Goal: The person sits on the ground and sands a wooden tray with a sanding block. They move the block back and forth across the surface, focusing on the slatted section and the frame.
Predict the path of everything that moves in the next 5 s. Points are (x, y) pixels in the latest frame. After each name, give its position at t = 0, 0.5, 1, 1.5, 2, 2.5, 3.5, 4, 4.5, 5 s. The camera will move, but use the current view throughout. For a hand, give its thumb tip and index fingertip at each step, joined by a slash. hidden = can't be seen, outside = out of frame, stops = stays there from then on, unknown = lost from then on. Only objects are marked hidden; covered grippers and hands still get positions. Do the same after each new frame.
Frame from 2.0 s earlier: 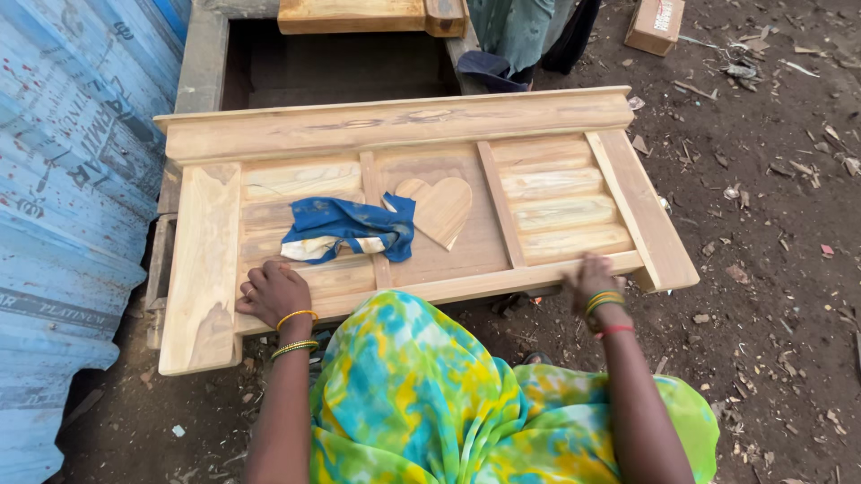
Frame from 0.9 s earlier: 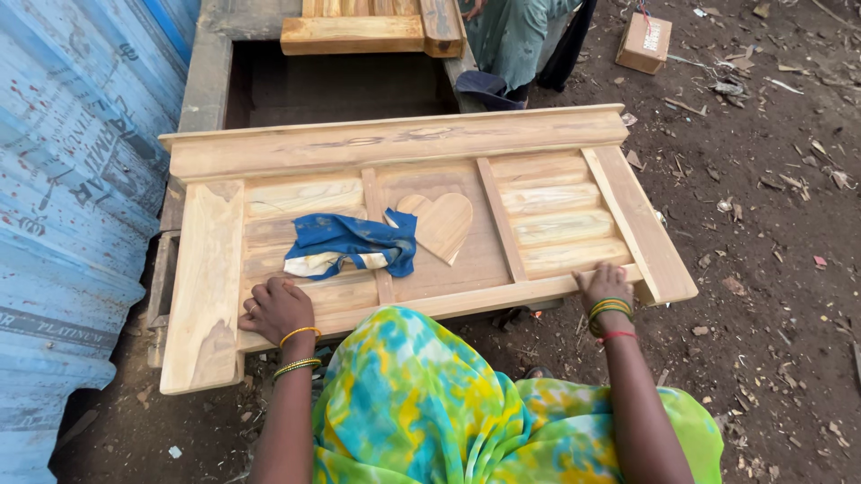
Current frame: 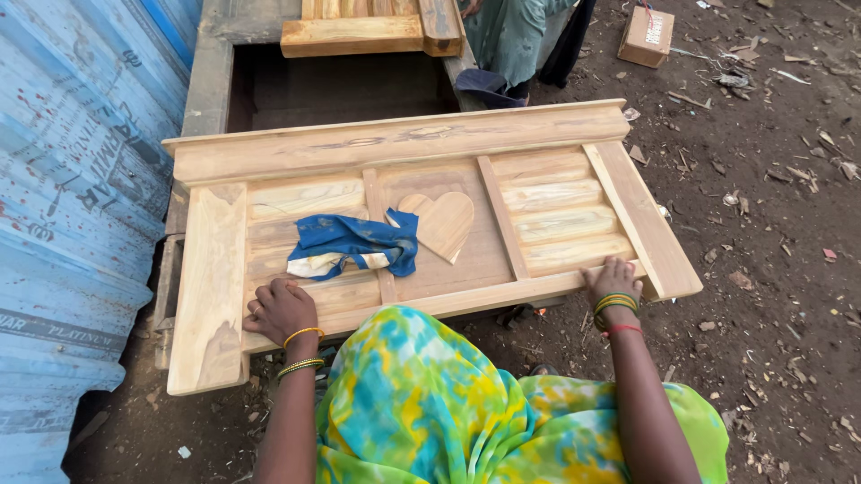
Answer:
reddish-brown sandpaper: hidden hidden hidden hidden hidden hidden (510, 281) (496, 292) (529, 277) hidden
right hand: (585, 267)/(612, 257) (597, 261)/(614, 255) (569, 265)/(594, 251) (580, 269)/(594, 271) (602, 266)/(621, 258) (545, 296)/(562, 277) (481, 319)/(503, 277) (473, 333)/(495, 290) (498, 310)/(523, 274) (492, 310)/(523, 272)

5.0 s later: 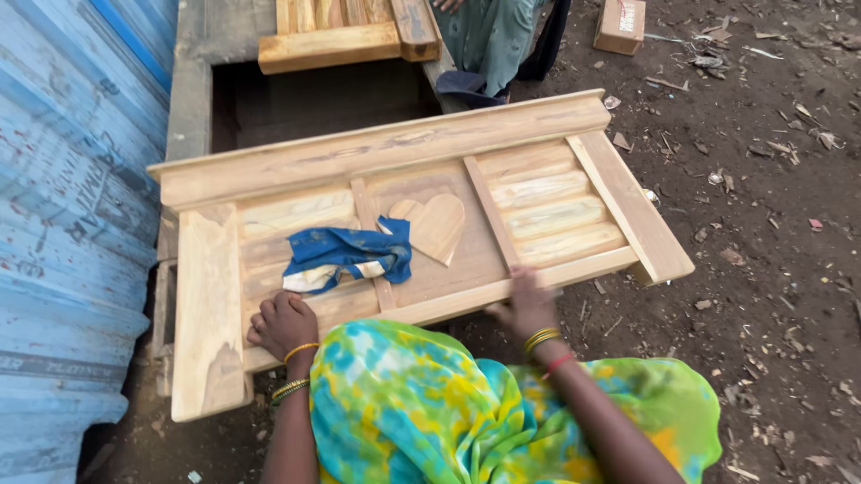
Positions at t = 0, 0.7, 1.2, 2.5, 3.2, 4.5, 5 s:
reddish-brown sandpaper: hidden hidden (502, 280) hidden (558, 246) (583, 261) (561, 258)
right hand: (489, 309)/(517, 269) (508, 300)/(531, 266) (477, 318)/(497, 277) (563, 258)/(598, 233) (524, 270)/(550, 238) (536, 274)/(574, 250) (511, 285)/(534, 253)

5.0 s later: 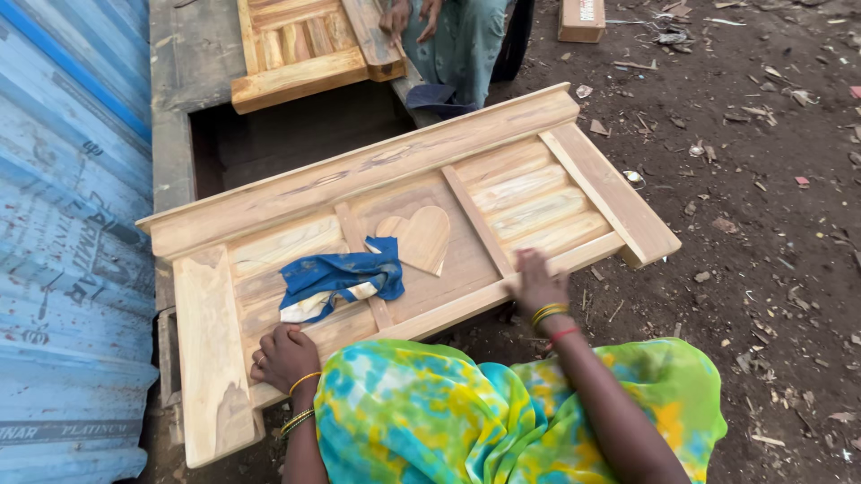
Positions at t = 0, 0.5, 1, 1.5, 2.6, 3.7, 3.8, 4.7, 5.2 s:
reddish-brown sandpaper: (548, 251) (528, 251) (509, 264) (494, 251) (494, 248) (508, 268) (500, 251) (504, 273) (502, 261)
right hand: (504, 285)/(521, 250) (502, 281)/(524, 248) (479, 297)/(504, 259) (470, 286)/(485, 248) (476, 283)/(489, 243) (491, 309)/(500, 267) (481, 288)/(493, 247) (481, 315)/(497, 271) (477, 297)/(496, 257)

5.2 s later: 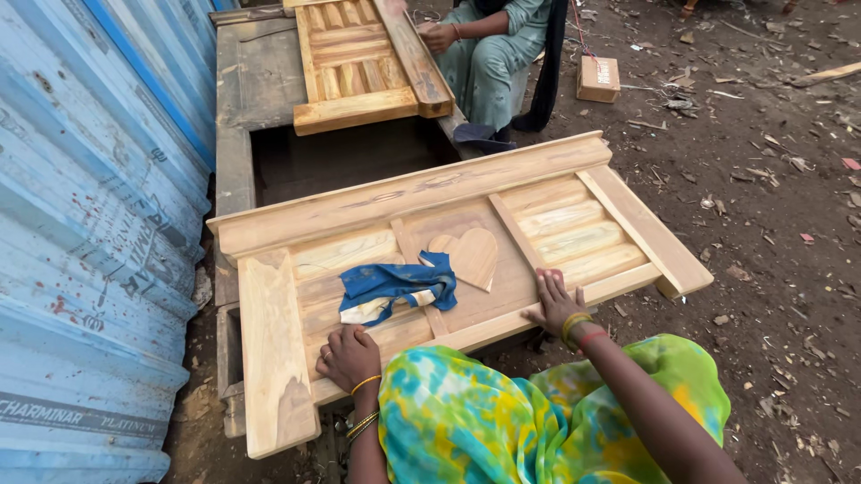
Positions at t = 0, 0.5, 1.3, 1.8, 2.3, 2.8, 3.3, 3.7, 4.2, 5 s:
reddish-brown sandpaper: (549, 278) (556, 278) (550, 257) (547, 264) (547, 272) (540, 279) (529, 255) (545, 257) (545, 257) (539, 276)
left hand: (359, 332)/(360, 331) (360, 334)/(360, 333) (366, 336)/(366, 334) (367, 335)/(368, 333) (365, 334)/(367, 333) (368, 338)/(366, 336) stops
right hand: (525, 312)/(542, 275) (529, 304)/(547, 274) (554, 304)/(553, 273) (546, 300)/(554, 272) (538, 314)/(548, 286) (546, 320)/(553, 290) (538, 284)/(531, 253) (508, 270)/(519, 244) (534, 290)/(541, 255) (535, 266)/(534, 252)

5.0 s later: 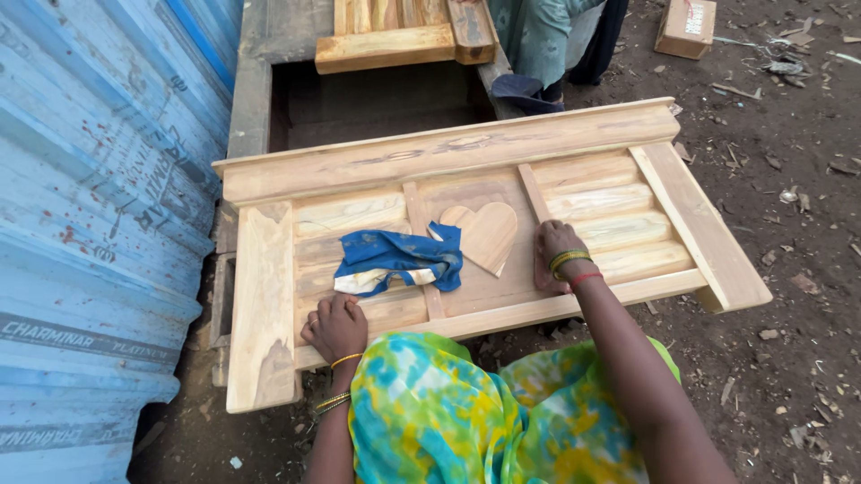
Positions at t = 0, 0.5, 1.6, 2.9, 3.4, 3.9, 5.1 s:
reddish-brown sandpaper: (543, 259) (537, 226) (549, 234) (552, 229) (558, 244) (565, 267) (556, 246)
right hand: (541, 248)/(542, 233) (521, 251)/(534, 218) (536, 260)/(542, 234) (557, 250)/(547, 226) (562, 272)/(554, 247) (566, 299)/(561, 272) (550, 274)/(554, 247)

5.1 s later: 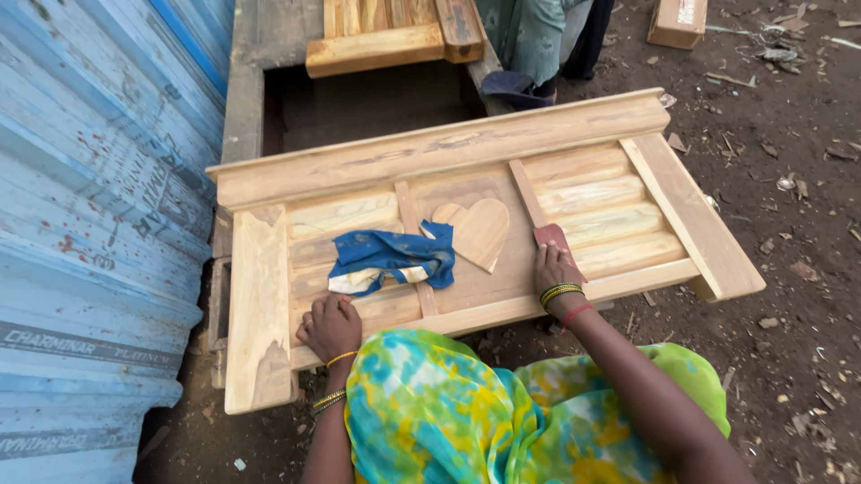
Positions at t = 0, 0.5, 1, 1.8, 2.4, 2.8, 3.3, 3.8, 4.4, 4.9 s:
reddish-brown sandpaper: (550, 241) (544, 230) (539, 233) (531, 211) (536, 213) (540, 228) (546, 228) (523, 196) (530, 185) (527, 184)
right hand: (546, 269)/(548, 242) (540, 255)/(541, 232) (538, 268)/(531, 237) (538, 241)/(527, 216) (523, 239)/(530, 215) (525, 267)/(536, 235) (534, 267)/(540, 239) (521, 236)/(515, 207) (515, 204)/(514, 183) (519, 211)/(516, 184)

